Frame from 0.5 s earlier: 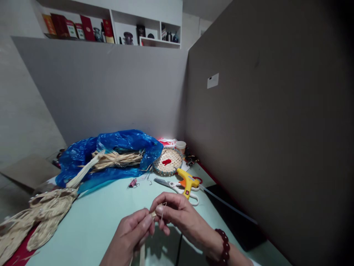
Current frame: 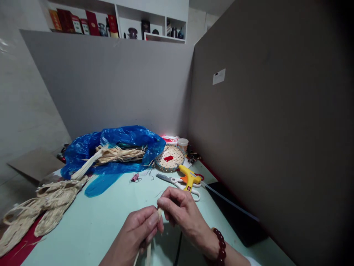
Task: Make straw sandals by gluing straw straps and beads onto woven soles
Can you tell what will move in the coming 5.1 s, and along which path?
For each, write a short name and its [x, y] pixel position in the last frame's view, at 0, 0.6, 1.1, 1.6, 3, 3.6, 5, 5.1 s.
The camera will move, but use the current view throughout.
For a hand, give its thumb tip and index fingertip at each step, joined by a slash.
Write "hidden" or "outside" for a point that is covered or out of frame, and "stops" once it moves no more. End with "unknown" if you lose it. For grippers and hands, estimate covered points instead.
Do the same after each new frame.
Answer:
bundle of pale straw strips: [159, 213] [157, 208] [105, 226] [119, 225] [122, 233] [127, 252] [132, 229] [132, 229]
pink binder clip: [136, 178] [136, 178] [136, 178] [139, 202] [149, 195] [150, 197] [141, 189] [140, 189]
left hand: [162, 209]/[160, 231] [158, 200]/[155, 218] [108, 183]/[111, 191] [127, 186]/[129, 196] [136, 191]/[140, 193] [143, 196]/[148, 197] stops
right hand: [157, 199]/[163, 212] [157, 189]/[159, 201] [127, 179]/[130, 173] [132, 195]/[138, 203] [151, 194]/[153, 202] [154, 190]/[153, 203] [136, 224]/[135, 203] [138, 221]/[136, 204]

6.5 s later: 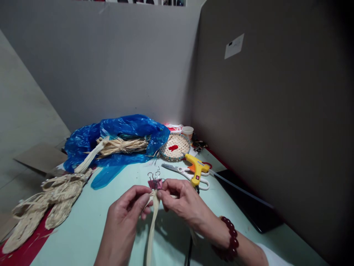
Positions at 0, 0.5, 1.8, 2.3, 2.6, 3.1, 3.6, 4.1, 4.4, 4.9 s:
bundle of pale straw strips: [153, 222] [149, 221] [179, 212] [177, 214] [176, 217] [177, 216] [179, 217] [177, 213] stops
pink binder clip: [155, 183] [154, 183] [168, 168] [163, 174] [159, 180] [161, 177] [161, 179] [160, 178] [159, 181] [158, 182]
left hand: [153, 193]/[151, 195] [153, 193]/[152, 196] [161, 211]/[172, 196] [143, 188]/[148, 190] [146, 185]/[149, 187] [147, 184]/[150, 194] [147, 185]/[151, 196] [148, 183]/[151, 196] [148, 183]/[146, 200] [148, 186]/[149, 194]
right hand: [157, 193]/[166, 205] [153, 191]/[156, 204] [168, 172]/[170, 186] [163, 180]/[166, 194] [160, 184]/[165, 201] [162, 181]/[167, 197] [160, 182]/[166, 198] [160, 180]/[166, 195] [158, 182]/[164, 198] [160, 186]/[163, 200]

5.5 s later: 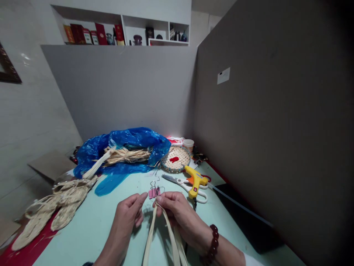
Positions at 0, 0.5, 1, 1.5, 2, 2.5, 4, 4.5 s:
bundle of pale straw strips: [169, 226] [164, 229] [152, 230] [138, 243] [145, 236] [147, 237] [146, 235] [146, 238]
pink binder clip: [154, 192] [150, 195] [147, 194] [146, 193] [145, 193] [148, 194] [150, 196] [153, 197]
left hand: [146, 193]/[142, 208] [157, 196]/[156, 207] [153, 195]/[153, 204] [152, 196]/[152, 199] [150, 191]/[151, 194] [151, 192]/[153, 194] [151, 197]/[153, 206] [156, 198]/[155, 198]
right hand: [154, 196]/[159, 213] [151, 200]/[152, 219] [154, 198]/[155, 207] [150, 219]/[144, 222] [150, 205]/[150, 207] [165, 181]/[164, 185] [173, 178]/[171, 180] [148, 203]/[149, 209]

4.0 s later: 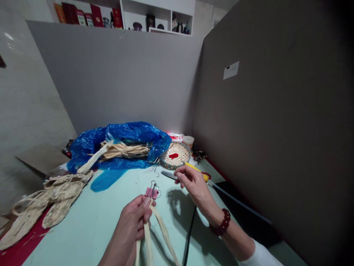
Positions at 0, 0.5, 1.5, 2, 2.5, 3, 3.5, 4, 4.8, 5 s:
bundle of pale straw strips: [148, 233] [148, 236] [154, 213] [155, 202] [154, 228] [154, 206] [157, 230] [149, 210] [150, 232] [154, 231]
pink binder clip: [152, 193] [155, 194] [156, 188] [161, 183] [155, 189] [152, 191] [148, 188] [147, 187] [155, 190] [155, 192]
left hand: [153, 194]/[155, 204] [158, 196]/[156, 195] [153, 203]/[155, 214] [157, 222]/[166, 205] [160, 198]/[159, 207] [158, 193]/[158, 194] [154, 195]/[152, 204] [152, 190]/[151, 197] [160, 194]/[153, 192] [155, 194]/[153, 194]
right hand: [176, 175]/[173, 177] [150, 200]/[150, 207] [156, 194]/[158, 203] [160, 187]/[163, 198] [158, 191]/[163, 203] [154, 199]/[153, 201] [157, 198]/[156, 204] [155, 216]/[152, 224] [149, 202]/[145, 199] [149, 205]/[148, 203]

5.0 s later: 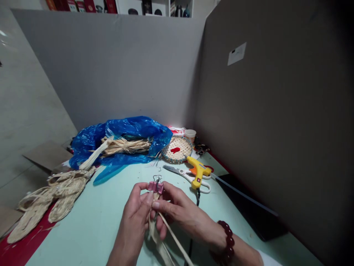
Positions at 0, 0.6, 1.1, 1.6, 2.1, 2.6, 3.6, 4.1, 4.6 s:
bundle of pale straw strips: [156, 225] [147, 219] [159, 195] [179, 210] [143, 237] [139, 239] [149, 210] [163, 220] [157, 220]
pink binder clip: [155, 187] [162, 179] [168, 174] [164, 174] [149, 185] [148, 185] [146, 185] [158, 192] [159, 189]
left hand: [156, 188]/[154, 189] [155, 191]/[153, 201] [159, 214]/[169, 197] [152, 195]/[155, 190] [159, 188]/[159, 187] [157, 189]/[156, 195] [157, 190]/[152, 194] [169, 200]/[161, 212] [164, 196]/[161, 210]
right hand: [149, 200]/[149, 198] [157, 190]/[162, 204] [163, 182]/[168, 193] [162, 186]/[167, 190] [157, 199]/[157, 196] [158, 201]/[158, 204] [151, 226]/[149, 233] [159, 188]/[160, 183] [162, 189]/[160, 181]

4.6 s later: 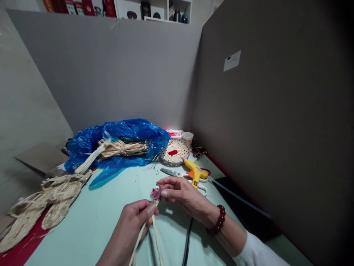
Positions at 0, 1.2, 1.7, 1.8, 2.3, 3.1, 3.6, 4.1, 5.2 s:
bundle of pale straw strips: [154, 225] [145, 229] [147, 230] [147, 230] [146, 226] [147, 201] [148, 201] [149, 206] [155, 214]
pink binder clip: [156, 194] [149, 196] [151, 197] [151, 197] [149, 196] [150, 177] [151, 178] [152, 183] [153, 187]
left hand: [161, 201]/[158, 215] [152, 205]/[150, 224] [155, 207]/[152, 223] [155, 207]/[151, 223] [150, 204]/[148, 217] [148, 181]/[149, 183] [151, 182]/[150, 186] [151, 185]/[150, 185] [157, 192]/[155, 190]
right hand: [159, 194]/[157, 185] [158, 195]/[158, 193] [159, 194]/[161, 197] [160, 194]/[162, 196] [164, 191]/[165, 194] [157, 171]/[156, 169] [159, 173]/[158, 170] [158, 181]/[158, 179] [150, 178]/[151, 174]

